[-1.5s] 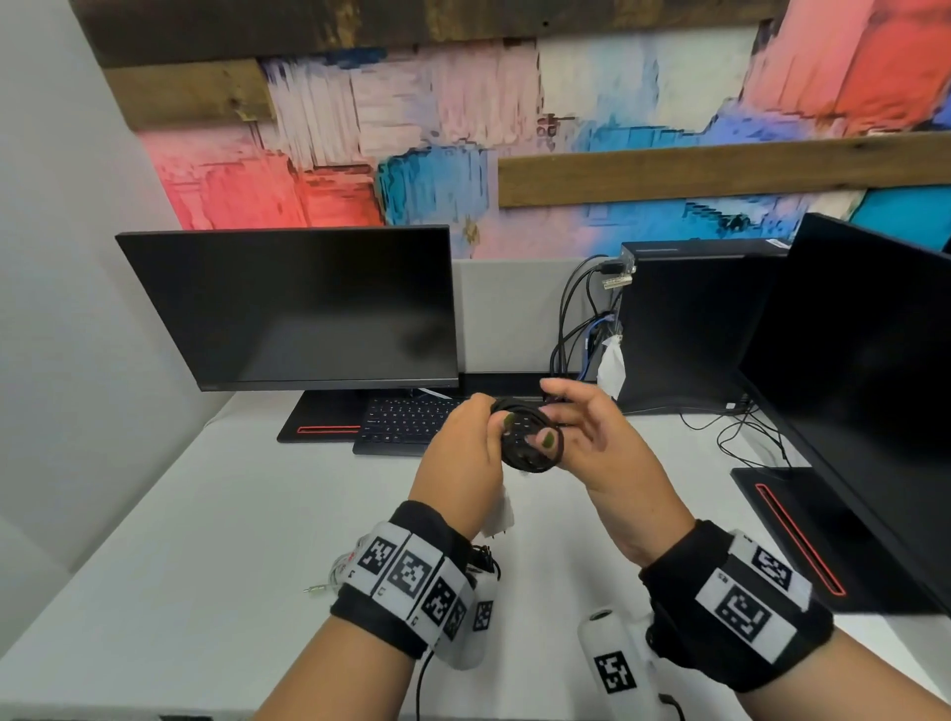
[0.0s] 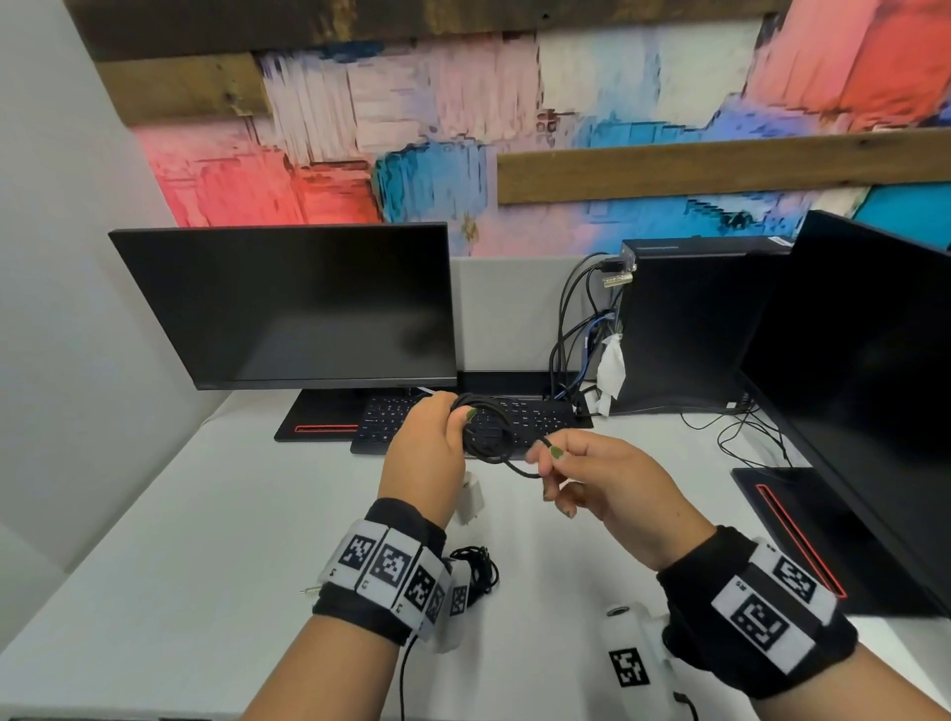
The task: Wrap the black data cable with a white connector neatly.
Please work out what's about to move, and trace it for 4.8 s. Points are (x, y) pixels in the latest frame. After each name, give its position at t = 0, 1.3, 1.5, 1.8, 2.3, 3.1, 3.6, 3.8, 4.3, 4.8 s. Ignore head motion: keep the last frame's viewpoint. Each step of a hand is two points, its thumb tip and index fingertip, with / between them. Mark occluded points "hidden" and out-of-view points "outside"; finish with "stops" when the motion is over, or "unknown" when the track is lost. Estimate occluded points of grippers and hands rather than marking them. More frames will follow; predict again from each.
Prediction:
black cable with white charger plug: (489, 431) (526, 449) (534, 455) (533, 453) (506, 447) (527, 438) (529, 431) (525, 436) (530, 453) (536, 446)
left hand: (458, 401)/(465, 415) (502, 422)/(512, 436) (507, 422)/(512, 444) (505, 425)/(516, 436) (475, 418)/(483, 446) (497, 427)/(518, 441) (495, 418)/(511, 439) (495, 419)/(509, 442) (501, 423)/(516, 453) (498, 437)/(511, 407)
right hand: (551, 455)/(538, 473) (537, 470)/(525, 432) (535, 439)/(523, 426) (528, 462)/(526, 428) (527, 502)/(526, 443) (540, 446)/(526, 435) (538, 449)/(571, 377) (541, 449)/(561, 387) (521, 463)/(524, 388) (535, 452)/(523, 408)

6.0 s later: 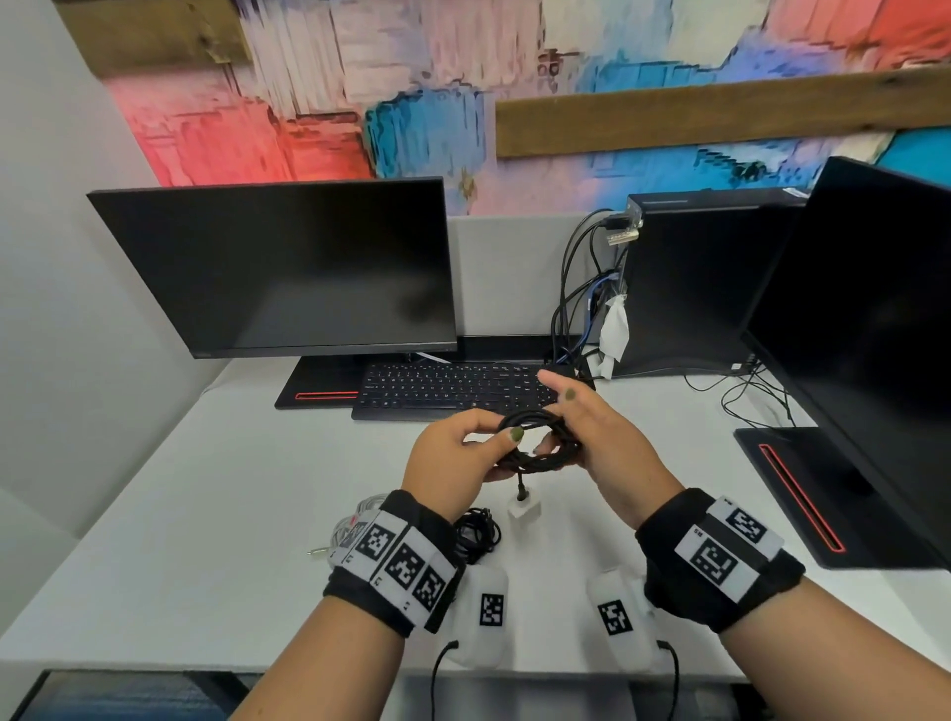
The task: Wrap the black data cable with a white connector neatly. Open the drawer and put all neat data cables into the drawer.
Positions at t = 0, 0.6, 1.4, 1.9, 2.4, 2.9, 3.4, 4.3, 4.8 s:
black cable with white charger plug: (536, 442) (515, 462) (512, 545) (504, 578) (457, 586) (424, 642) (435, 702) outside outside
left hand: (512, 430)/(517, 430) (498, 454)/(498, 457) (501, 525)/(495, 468) (491, 539)/(496, 497) (448, 576)/(450, 538) (438, 616)/(427, 618) (443, 671)/(434, 672) outside outside
right hand: (559, 391)/(532, 374) (531, 564)/(505, 527) (549, 567)/(532, 535) (529, 595)/(518, 578) (482, 610)/(473, 590) (452, 668)/(450, 634) outside outside outside

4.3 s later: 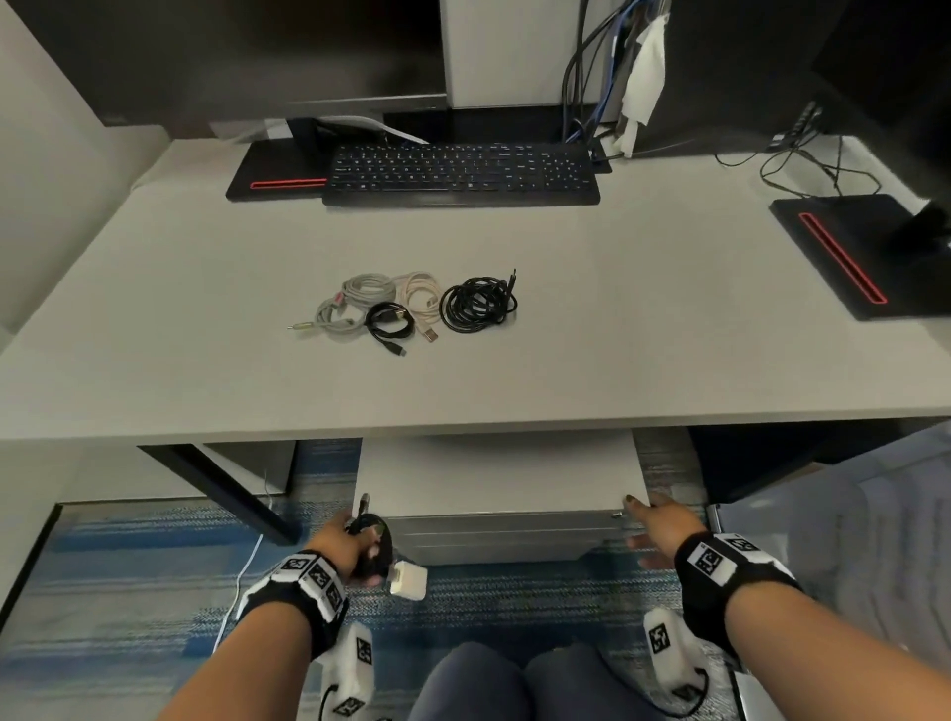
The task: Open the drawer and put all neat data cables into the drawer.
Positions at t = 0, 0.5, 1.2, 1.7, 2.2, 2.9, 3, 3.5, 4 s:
black cable with white charger plug: (373, 547) (376, 551) (377, 555) (365, 587) (401, 564) (403, 573) (411, 578) (436, 582) (438, 589)
white cabinet drawer: (496, 525) (502, 526) (502, 534) (507, 564) (509, 577) (488, 628) stops
left hand: (372, 537)/(363, 521) (376, 539)/(361, 527) (374, 539)/(361, 532) (366, 565)/(356, 563) (407, 523)/(405, 523) (415, 534)/(410, 535) (422, 543)/(416, 545) (417, 559)/(411, 559) (408, 567)/(404, 562)
right hand: (627, 497)/(640, 497) (627, 495)/(636, 523) (630, 497)/(637, 522) (650, 522)/(654, 537) (648, 571)/(654, 572) (450, 619)/(458, 583) (463, 621)/(469, 582) (490, 602)/(489, 560) (486, 595)/(479, 576)

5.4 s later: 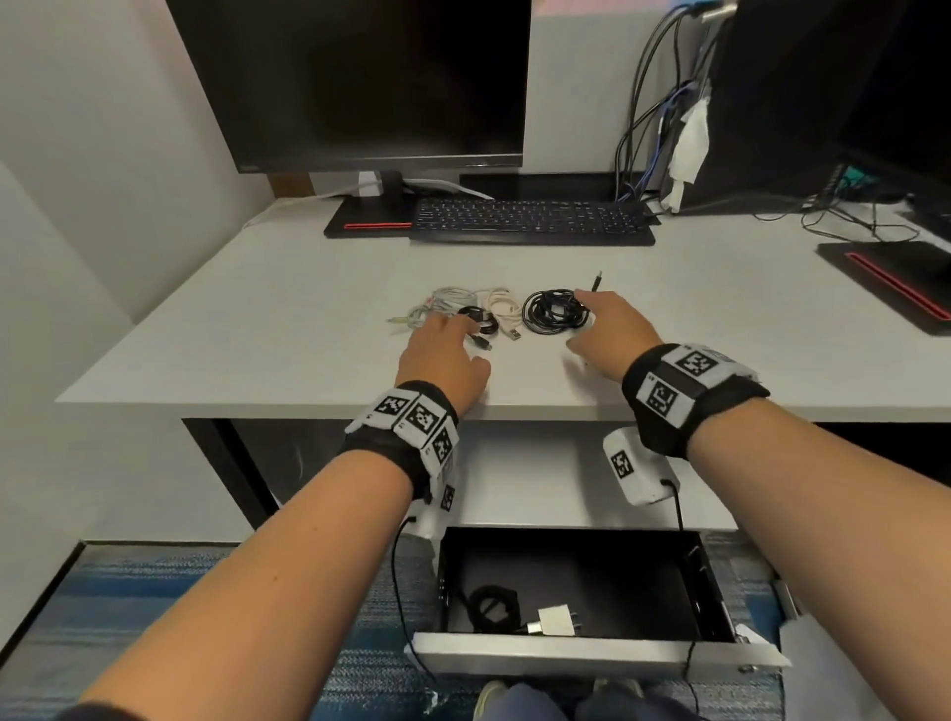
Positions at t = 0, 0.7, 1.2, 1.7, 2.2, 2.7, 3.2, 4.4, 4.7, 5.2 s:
large black coiled cable: (554, 311) (548, 341) (562, 452) (567, 486) (563, 566) (613, 588) (608, 595) hidden hidden hidden
small black coiled cable: (478, 320) (478, 320) (478, 320) (478, 320) (478, 320) (478, 320) (478, 320) (478, 320) (478, 320) (488, 350)
left hand: (476, 354)/(474, 323) (509, 374)/(508, 338) (551, 425)/(537, 429) (549, 484)/(540, 466) (536, 538)/(535, 530) (495, 584)/(499, 582) (532, 641)/(525, 609) (478, 333)/(479, 309) (475, 334)/(474, 307) (479, 358)/(487, 347)
right hand: (578, 336)/(571, 296) (571, 351)/(547, 322) (590, 455)/(560, 423) (622, 456)/(633, 439) (581, 549)/(582, 542) (632, 577)/(640, 584) (621, 586)/(629, 592) (547, 390)/(538, 362) (518, 369)/(515, 330) (499, 376)/(485, 339)

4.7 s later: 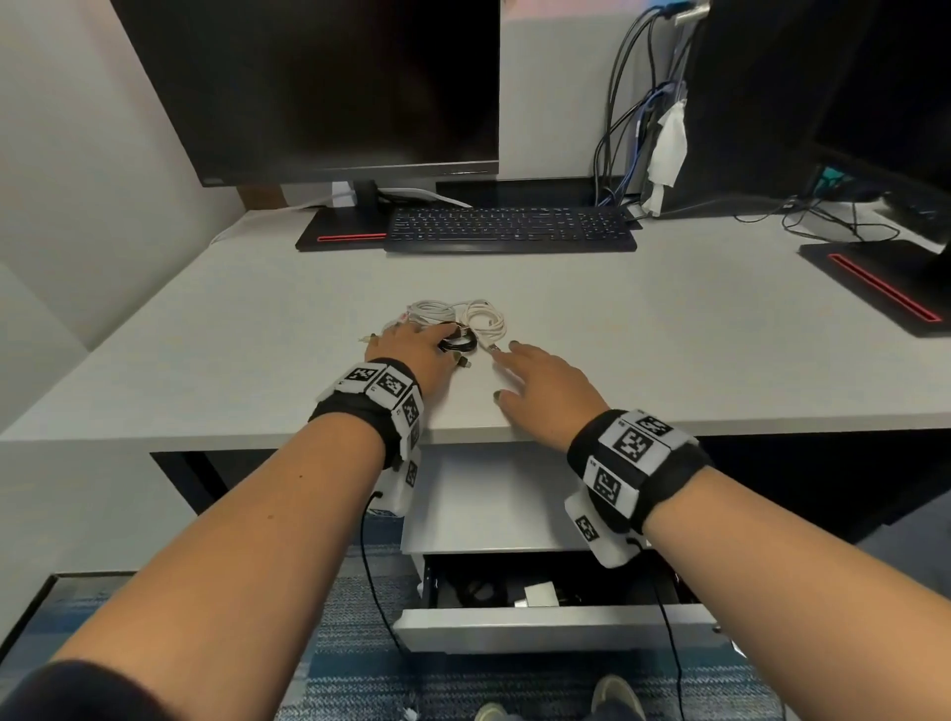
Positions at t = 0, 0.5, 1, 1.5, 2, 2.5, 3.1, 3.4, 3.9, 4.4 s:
small black coiled cable: (461, 340) (466, 368) (501, 403) (515, 402) (563, 490) (599, 581) (655, 601) (651, 608) (654, 600) (652, 610)
white coiled cable: (389, 333) (404, 345) (444, 386) (432, 369) (493, 478) (510, 593) (514, 600) (537, 603) (542, 605) (544, 599)
left hand: (452, 351)/(452, 321) (456, 377)/(465, 365) (466, 427)/(455, 372) (425, 361)/(436, 343) (473, 472)/(490, 463) (498, 573)/(505, 570) (510, 581)/(509, 580) (527, 580)/(533, 579) (522, 596)/(526, 576) (521, 584)/(517, 584)
right hand: (498, 388)/(494, 346) (477, 396)/(462, 357) (510, 433)/(502, 411) (523, 430)/(516, 408) (581, 506)/(576, 506) (611, 594)/(613, 595) (652, 586)/(660, 596) (673, 579)/(674, 581) (692, 572)/(680, 574) (679, 592)/(664, 592)

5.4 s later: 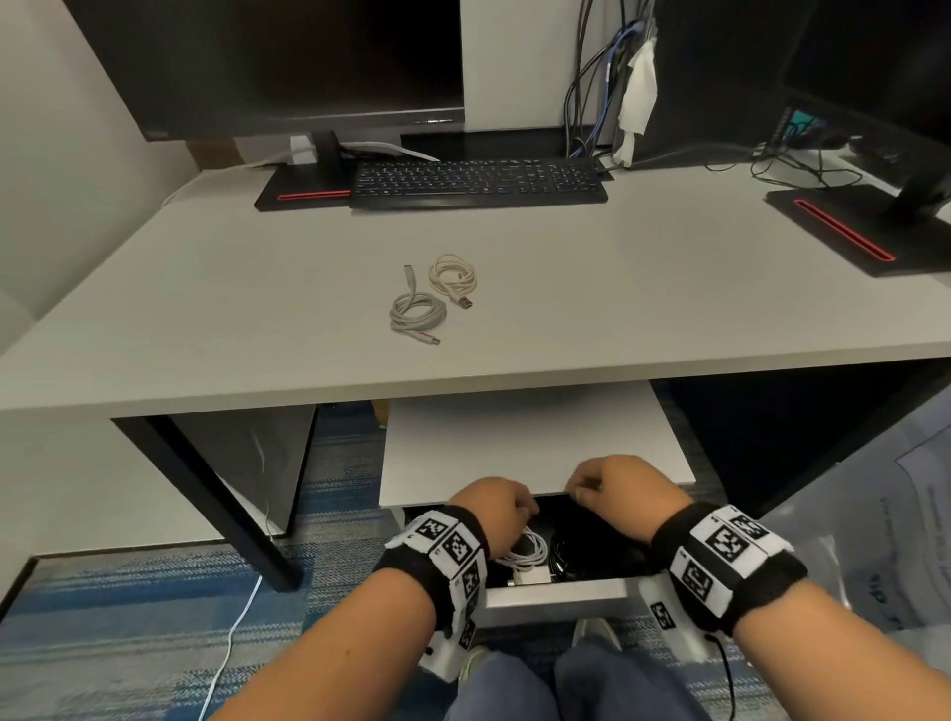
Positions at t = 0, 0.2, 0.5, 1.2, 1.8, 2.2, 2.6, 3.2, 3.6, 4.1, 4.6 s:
light grey coiled cable: (418, 312) (418, 312) (423, 309) (419, 318) (420, 322) (434, 338) (453, 411) (444, 501) (470, 559) (472, 556) (467, 544)
cream coiled USB cable: (453, 277) (453, 277) (453, 277) (448, 271) (477, 295) (505, 339) (528, 422) (530, 546) (532, 570) stops
left hand: (521, 505)/(535, 508) (502, 423)/(526, 421) (423, 334)/(431, 305) (416, 345)/(407, 322) (414, 346)/(404, 327) (424, 362)/(418, 349) (445, 437)/(447, 429) (422, 514)/(427, 513) (457, 576)/(461, 565) (463, 564)/(460, 553) (459, 566)/(450, 523)
right hand: (576, 490)/(567, 491) (543, 427)/(544, 441) (499, 327)/(477, 323) (451, 317)/(440, 267) (467, 319)/(477, 313) (519, 356)/(513, 352) (545, 449)/(538, 444) (549, 557)/(543, 563) (551, 577)/(545, 583) stops

